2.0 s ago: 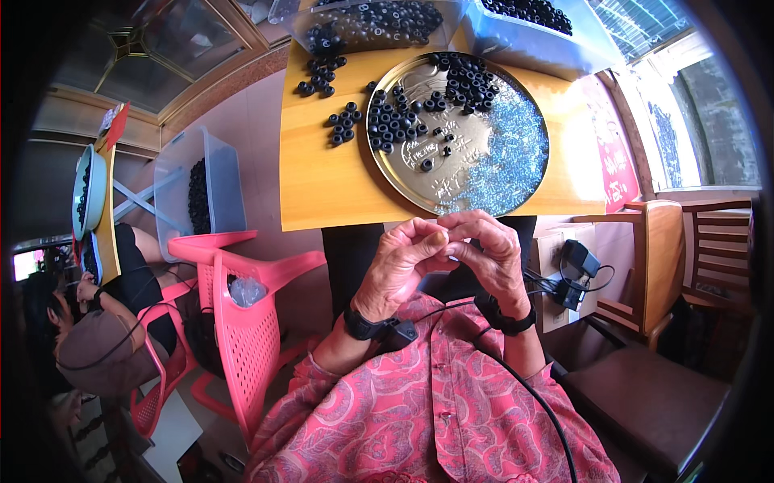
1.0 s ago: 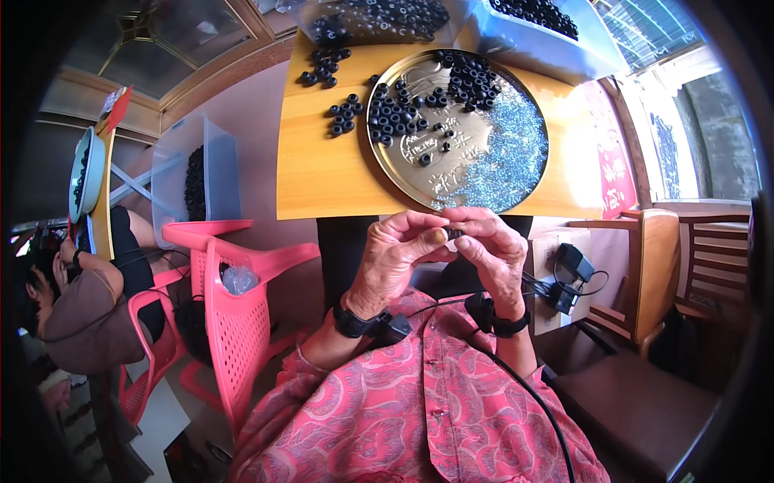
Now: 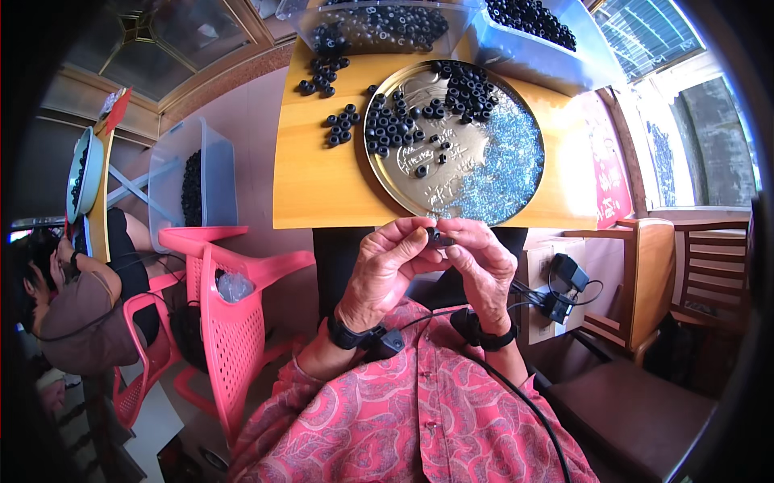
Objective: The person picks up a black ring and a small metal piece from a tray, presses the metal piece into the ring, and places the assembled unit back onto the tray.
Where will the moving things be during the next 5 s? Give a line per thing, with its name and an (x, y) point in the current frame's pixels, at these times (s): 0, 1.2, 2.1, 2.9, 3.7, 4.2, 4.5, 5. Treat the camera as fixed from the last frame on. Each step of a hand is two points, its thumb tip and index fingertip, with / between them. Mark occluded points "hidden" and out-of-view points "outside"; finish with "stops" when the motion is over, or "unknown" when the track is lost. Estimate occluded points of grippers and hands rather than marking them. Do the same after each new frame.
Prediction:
black ring: (434, 238) (442, 240) (444, 240) (441, 240) (437, 248) (436, 254) stops
left hand: (416, 231)/(431, 220) (425, 235)/(441, 226) (428, 235)/(442, 225) (427, 235)/(438, 226) (429, 241)/(440, 231) (428, 246)/(433, 243) stops
right hand: (447, 252)/(450, 237) (456, 250)/(458, 238) (454, 249)/(458, 237) (451, 248)/(453, 236) (443, 257)/(451, 247) (440, 269)/(449, 259) stops

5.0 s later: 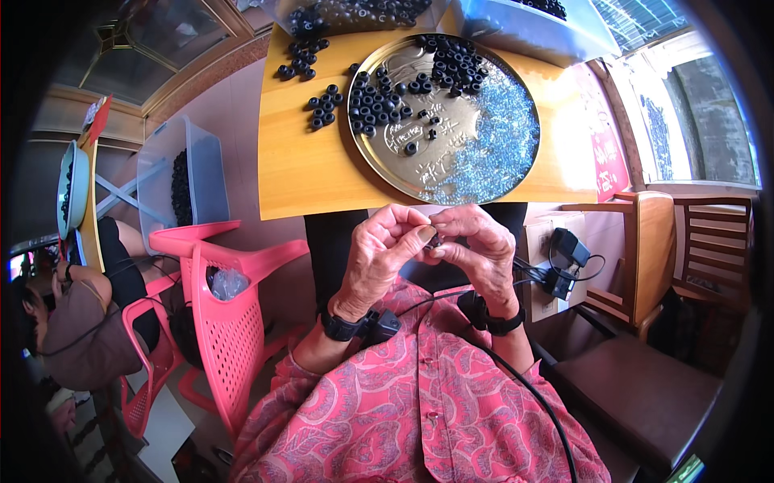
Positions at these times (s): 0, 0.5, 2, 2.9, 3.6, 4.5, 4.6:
left hand: (427, 229)/(425, 222) (425, 227)/(424, 224) (429, 229)/(431, 209) (442, 262)/(444, 215) (430, 235)/(433, 213) (448, 261)/(443, 210) (448, 261)/(444, 210)
right hand: (435, 250)/(443, 234) (436, 250)/(445, 239) (434, 251)/(440, 224) (438, 252)/(447, 228) (432, 254)/(446, 217) (436, 251)/(440, 223) (435, 251)/(440, 223)

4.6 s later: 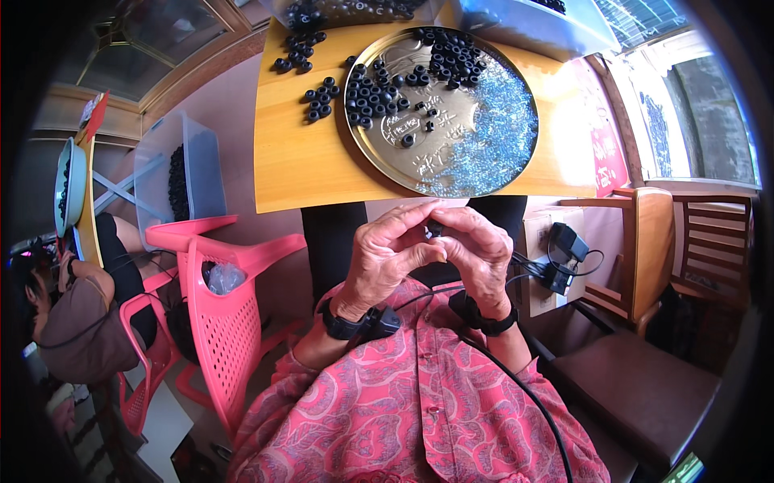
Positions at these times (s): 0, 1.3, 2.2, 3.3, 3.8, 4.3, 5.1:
black ring: (433, 228) (431, 215) (423, 164) hidden hidden hidden hidden
black ring: (406, 140) (406, 140) hidden hidden hidden hidden (401, 185)
left hand: (446, 254)/(442, 202) (420, 217)/(430, 201) (413, 149)/(422, 150) (408, 136)/(403, 130) (407, 140)/(406, 128) (421, 166)/(428, 154) (388, 184)/(403, 171)
right hand: (433, 243)/(437, 215) (439, 228)/(444, 213) (459, 226)/(462, 222) (477, 206)/(482, 205) (465, 209)/(470, 205) (465, 208)/(464, 194) (464, 192)/(465, 183)

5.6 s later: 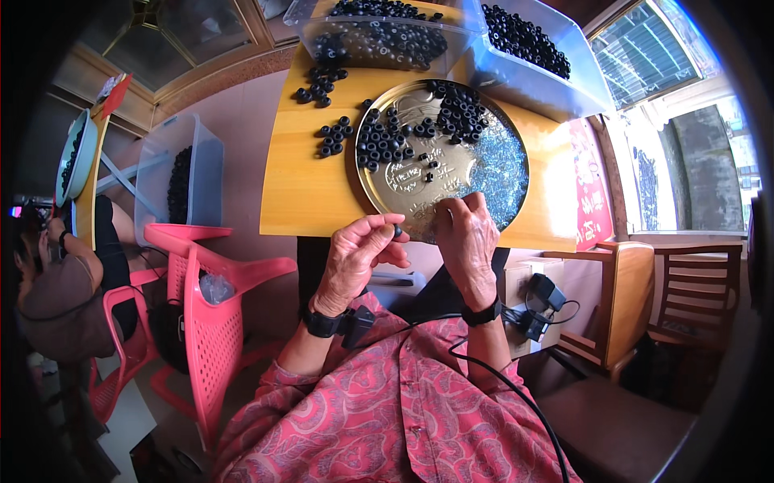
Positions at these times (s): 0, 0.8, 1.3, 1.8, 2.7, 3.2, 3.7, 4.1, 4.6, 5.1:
black ring: (397, 231) hidden hidden (435, 186) (435, 186) (434, 188) (420, 202) (413, 213) (409, 228) (406, 241)
left hand: (386, 227)/(401, 219) (413, 229)/(416, 220) (422, 198)/(423, 184) (441, 234)/(444, 228) (422, 199)/(425, 195) (436, 193)/(436, 177) (409, 201)/(424, 193) (404, 214)/(419, 203) (400, 226)/(413, 218) (399, 237)/(412, 232)
right hand: (445, 212)/(446, 205) (472, 210)/(474, 201) (468, 221)/(476, 204) (455, 234)/(461, 223) (457, 231)/(455, 229) (449, 231)/(452, 228) (443, 233)/(446, 231) (436, 237)/(440, 235) (420, 238)/(427, 232) (412, 248)/(420, 244)

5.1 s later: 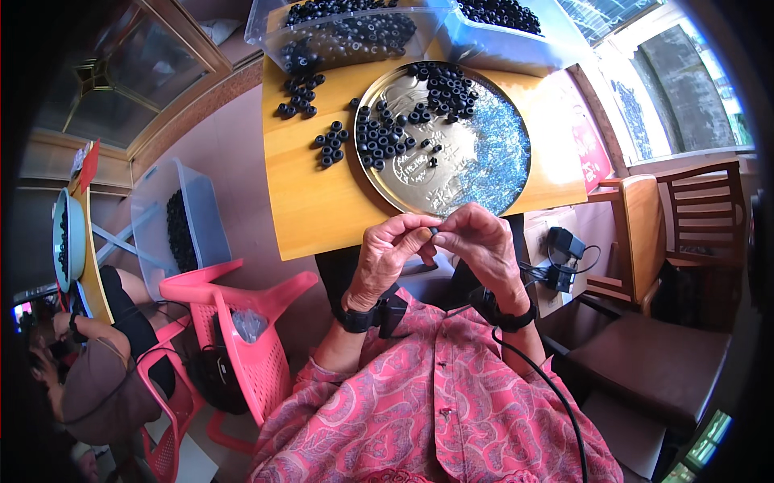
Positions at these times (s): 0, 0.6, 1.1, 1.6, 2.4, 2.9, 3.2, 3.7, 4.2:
black ring: (433, 231) (429, 229) (414, 222) (414, 223) (440, 217) (447, 221) (442, 222) (434, 224) (437, 237)
small black insert piece: (433, 162) (433, 162) (433, 162) (437, 181) (443, 217) (449, 222) hidden hidden hidden
left hand: (425, 229)/(435, 220) (418, 228)/(431, 221) (402, 219)/(413, 213) (404, 221)/(414, 213) (428, 220)/(436, 206) (434, 223)/(445, 212) (440, 224)/(451, 215) (418, 221)/(435, 209) (429, 233)/(441, 222)
right hand: (440, 236)/(447, 230) (437, 232)/(442, 232) (444, 179)/(443, 171) (439, 180)/(436, 168) (447, 225)/(446, 211) (453, 227)/(455, 214) (463, 223)/(459, 210) (453, 245)/(453, 237) (451, 253)/(449, 247)

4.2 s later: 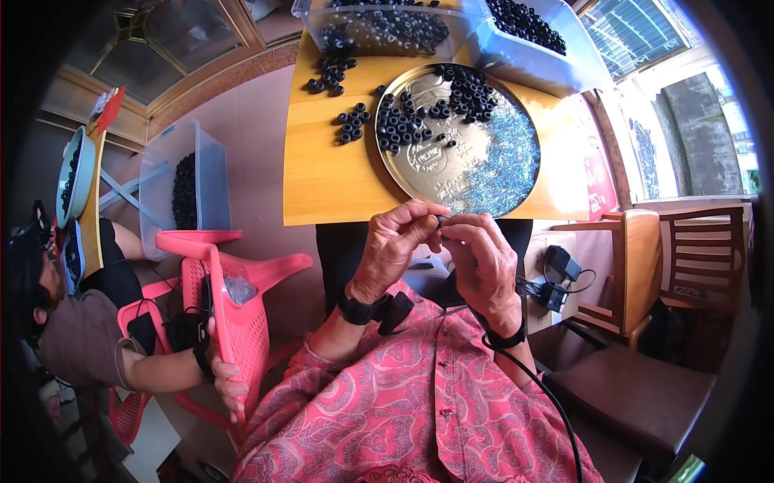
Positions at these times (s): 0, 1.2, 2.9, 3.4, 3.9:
black ring: (440, 221) (461, 219) (449, 224) stops
right hand: (451, 240)/(450, 232) (468, 228)/(467, 214) (458, 234)/(462, 219) stops

